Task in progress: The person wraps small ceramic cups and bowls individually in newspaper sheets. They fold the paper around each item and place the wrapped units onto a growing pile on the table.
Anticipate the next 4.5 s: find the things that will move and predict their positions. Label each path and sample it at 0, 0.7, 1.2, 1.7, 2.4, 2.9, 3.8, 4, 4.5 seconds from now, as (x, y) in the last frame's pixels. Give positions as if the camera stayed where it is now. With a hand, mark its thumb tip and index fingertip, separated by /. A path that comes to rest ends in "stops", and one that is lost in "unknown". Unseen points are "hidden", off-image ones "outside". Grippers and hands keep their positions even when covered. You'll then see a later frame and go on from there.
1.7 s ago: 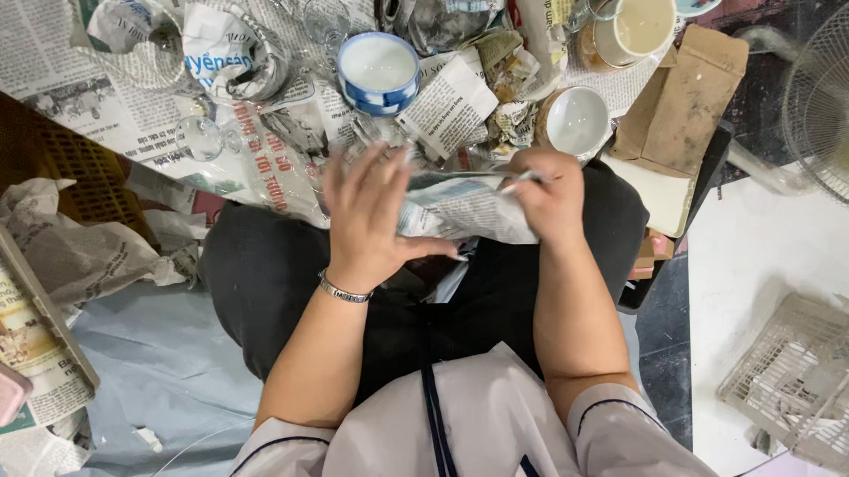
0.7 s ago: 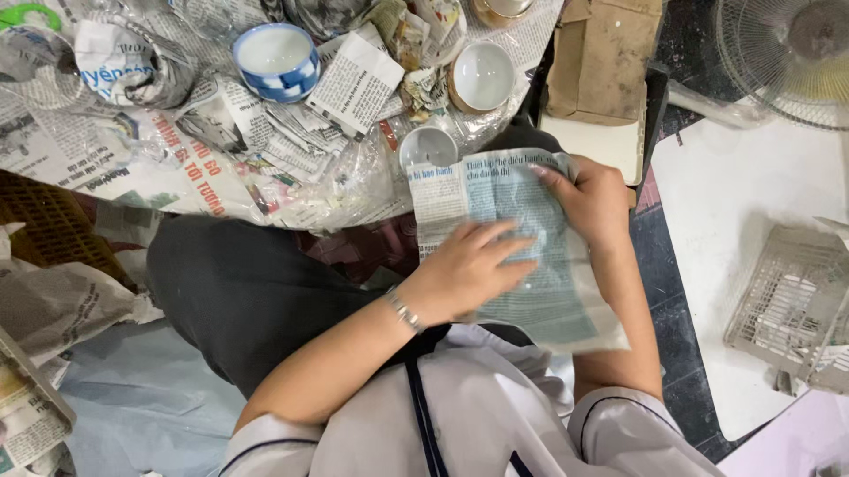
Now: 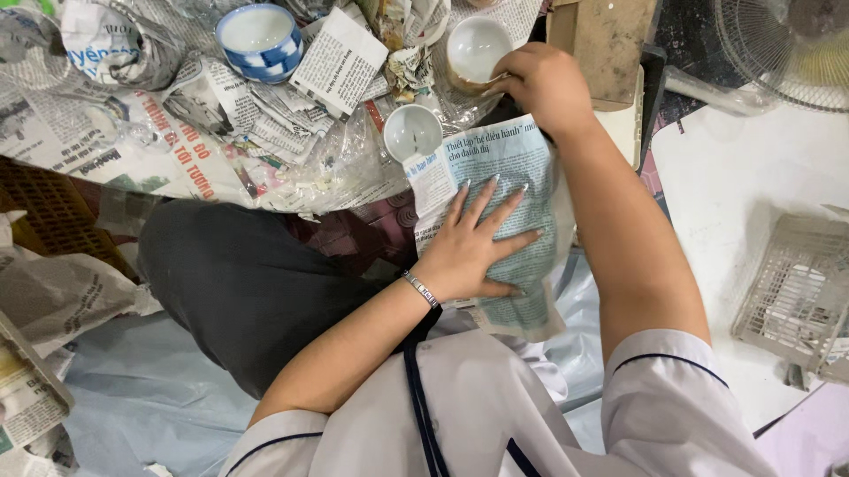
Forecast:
newspaper sheet with blue panel: (494, 225) (480, 228) (491, 232) (484, 230) (469, 164) (473, 209) (484, 222) (481, 207) (488, 220)
smooth cream cup: outside outside outside outside (480, 213) (533, 286) (531, 278) (525, 278) (520, 287)
brown cup with white interior: (478, 53) (512, 129) (469, 45) (462, 53) stops
left hand: (514, 297)/(538, 236) (506, 293)/(531, 236) (512, 306)/(537, 248) (510, 303)/(537, 245) (509, 280)/(526, 208) (506, 322)/(511, 236) (486, 328)/(512, 240) (484, 347)/(540, 312) (493, 319)/(505, 312)
right hand: (497, 84)/(497, 71) (529, 172)/(526, 159) (477, 91)/(486, 67) outside (513, 242)/(529, 157) (542, 303)/(568, 248) (534, 300)/(565, 248) (538, 307)/(553, 249) (533, 309)/(538, 247)

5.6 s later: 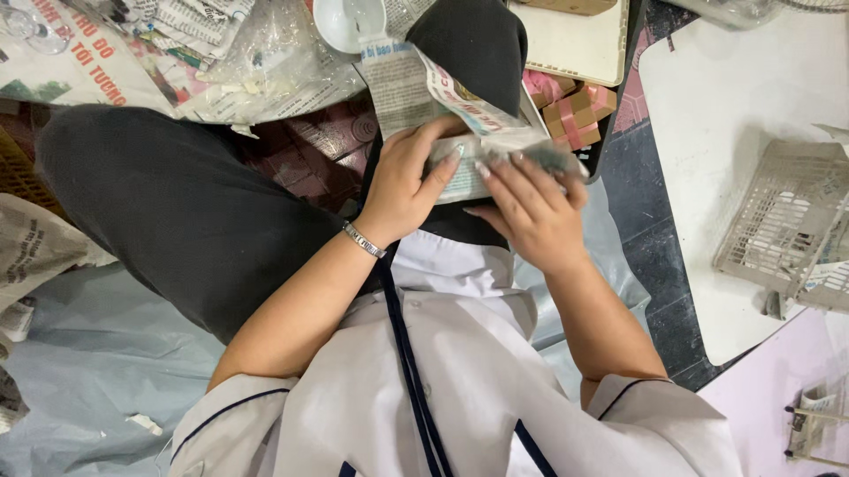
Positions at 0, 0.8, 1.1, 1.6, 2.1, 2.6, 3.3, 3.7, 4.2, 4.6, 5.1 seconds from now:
newspaper sheet with blue panel: (464, 143) (470, 177) (472, 179) (479, 171) (471, 143) (463, 179) (416, 232) (424, 259) (414, 250) (410, 202) (426, 184)
left hand: (456, 159)/(457, 123) (472, 240)/(450, 169) (467, 243)/(468, 172) (467, 220)/(471, 136) (445, 180)/(470, 97) (447, 169)/(457, 136) (444, 302)/(444, 210) (419, 336)/(458, 248) (421, 302)/(438, 214) (428, 247)/(404, 161) (423, 194)/(425, 144)
right hand: (478, 206)/(488, 174) (485, 242)/(476, 174) (487, 239)/(488, 165) (477, 210)/(484, 139) (481, 179)/(490, 105) (469, 179)/(477, 145) (452, 282)/(454, 246) (475, 275)/(459, 232) (450, 289)/(443, 240) (424, 252)/(415, 211) (438, 204)/(431, 132)

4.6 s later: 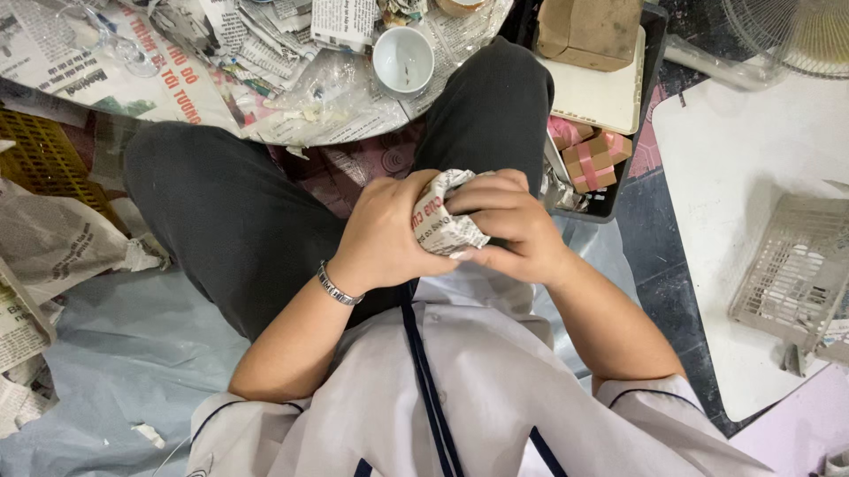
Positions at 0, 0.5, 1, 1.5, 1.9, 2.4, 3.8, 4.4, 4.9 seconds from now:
newspaper sheet with blue panel: (448, 215) (461, 199) (487, 215) (493, 209) (496, 202) (506, 204) (506, 194) (503, 193) (504, 180)
left hand: (462, 257)/(445, 177) (457, 209)/(463, 163) (481, 236)/(545, 241) (525, 233)/(467, 160) (487, 205)/(490, 168) (509, 266)/(514, 194) (503, 215)/(513, 181) (473, 196)/(485, 134) (459, 206)/(475, 130)
right hand: (460, 261)/(453, 223) (474, 218)/(470, 152) (481, 208)/(492, 161) (476, 215)/(493, 163) (472, 225)/(500, 166) (473, 231)/(498, 165) (553, 207)/(563, 161) (487, 229)/(488, 188) (492, 192)/(496, 182)

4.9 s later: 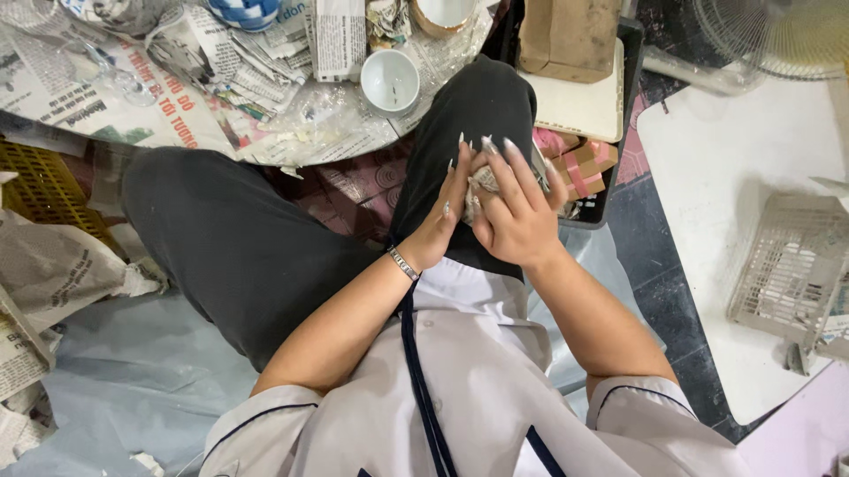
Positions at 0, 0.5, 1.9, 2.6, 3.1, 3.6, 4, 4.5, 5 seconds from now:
newspaper sheet with blue panel: (491, 188) (478, 202) outside outside outside stops
newspaper sheet with blue headline: (338, 38) (338, 38) (338, 38) (338, 38) (338, 38) (322, 116) (352, 72) (295, 97) (329, 103)
left hand: (447, 215)/(461, 141) (406, 203)/(428, 134) outside outside outside (288, 108)/(279, 58) (295, 114)/(305, 119) (237, 78)/(249, 85) (287, 119)/(253, 114)
right hand: (480, 200)/(483, 191) (490, 186)/(490, 162) (462, 112)/(440, 97) (448, 114)/(430, 101) (382, 120)/(380, 75) (351, 92)/(354, 77) (388, 50)/(398, 51) (336, 90)/(330, 71) (367, 85)/(378, 76)

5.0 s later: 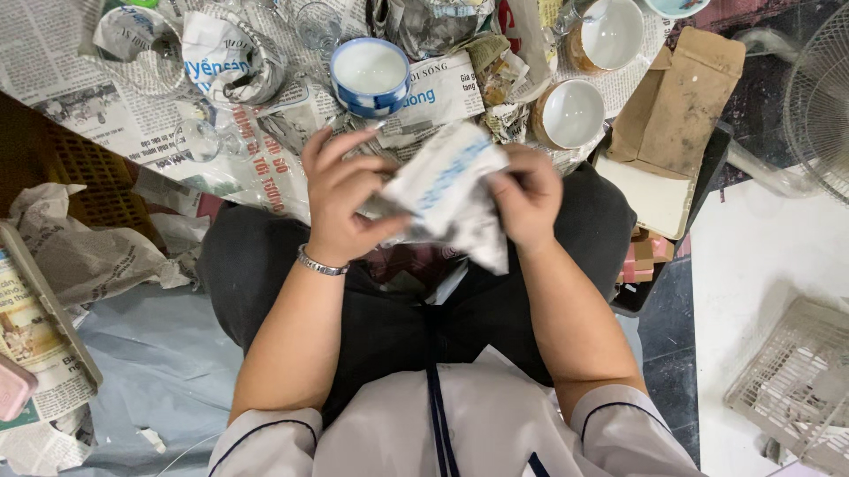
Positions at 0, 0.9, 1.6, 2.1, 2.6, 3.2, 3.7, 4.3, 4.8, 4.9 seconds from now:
newspaper sheet with blue headline: (448, 189) (474, 219) (513, 298) (537, 308) (544, 330) (546, 332) (528, 299) (551, 300) (546, 298) (543, 298)
left hand: (417, 216)/(379, 201) (360, 170)/(377, 185) (502, 191)/(489, 164) (549, 344)/(584, 335) (557, 394)/(593, 324) (555, 393)/(590, 333) (548, 384)/(583, 335) (564, 390)/(595, 331) stops
right hand: (489, 175)/(503, 168) (611, 274)/(606, 264) (600, 381)/(594, 371) (599, 376)/(594, 349) (598, 284)/(602, 265) (573, 69)/(583, 54) outside outside outside outside

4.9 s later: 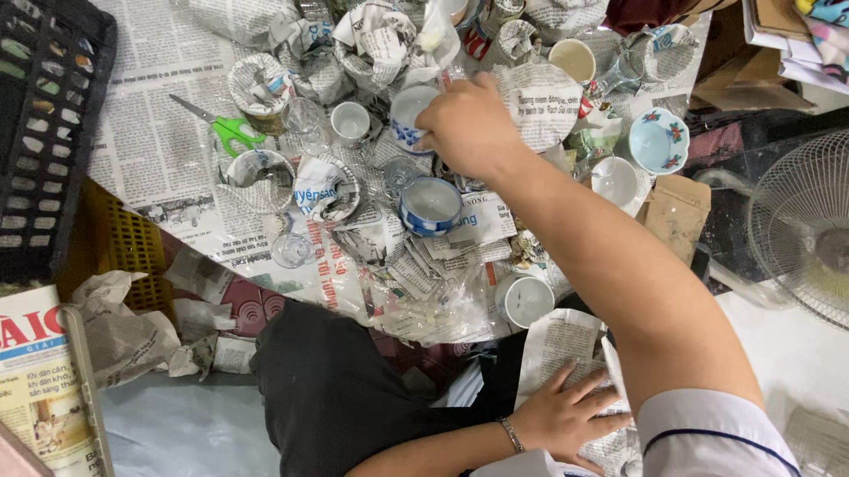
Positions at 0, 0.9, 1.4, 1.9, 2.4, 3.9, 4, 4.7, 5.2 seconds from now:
newspaper sheet with blue headline: (570, 382) (557, 368) (563, 371) (569, 368) (566, 370) (573, 373) (572, 365) (587, 386) (572, 423)
ribbed cream cup: (570, 62) (559, 54) (570, 41) (682, 235) (585, 432) (588, 414) (587, 417) hidden hidden
left hand: outside/(625, 418) (594, 439)/(597, 425) (599, 448)/(613, 418) (572, 447)/(606, 405) (577, 436)/(592, 360) outside/(573, 468) (567, 473)/(556, 463) (576, 402)/(561, 363) (569, 407)/(574, 381)
right hand: (421, 144)/(426, 132) (562, 65)/(591, 42) (557, 60)/(605, 26) (692, 238)/(748, 188) outside/(611, 408) (610, 460)/(607, 378) (613, 464)/(607, 382) (593, 430)/(587, 417) outside/(594, 425)

